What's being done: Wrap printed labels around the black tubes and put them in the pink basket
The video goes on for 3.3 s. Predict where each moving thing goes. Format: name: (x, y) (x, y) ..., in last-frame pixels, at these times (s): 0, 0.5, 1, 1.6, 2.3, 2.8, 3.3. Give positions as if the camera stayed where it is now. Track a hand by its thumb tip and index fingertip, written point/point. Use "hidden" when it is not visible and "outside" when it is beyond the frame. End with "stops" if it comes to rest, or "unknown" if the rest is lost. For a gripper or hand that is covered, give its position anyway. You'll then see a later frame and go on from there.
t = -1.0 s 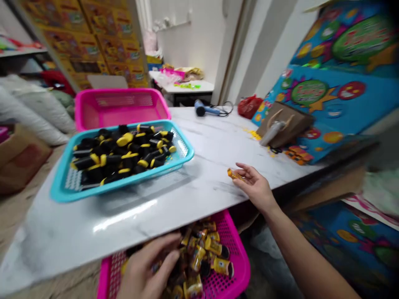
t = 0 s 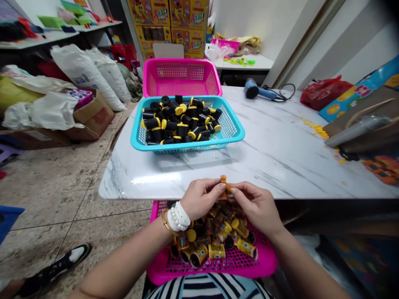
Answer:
stack of yellow printed labels: (225, 187) (228, 180) (280, 166) (253, 169) (225, 177) (229, 177) (228, 180)
left hand: (227, 186)/(231, 190) (225, 184)/(230, 180) (254, 158)/(259, 164) (238, 148)/(237, 166) (225, 175)/(222, 169) (227, 174)/(224, 166) (229, 175)/(227, 164)
right hand: (232, 189)/(227, 190) (231, 180)/(229, 185) (290, 158)/(282, 172) (257, 173)/(258, 175) (234, 177)/(232, 166) (227, 174)/(227, 174) (226, 173)/(224, 169)

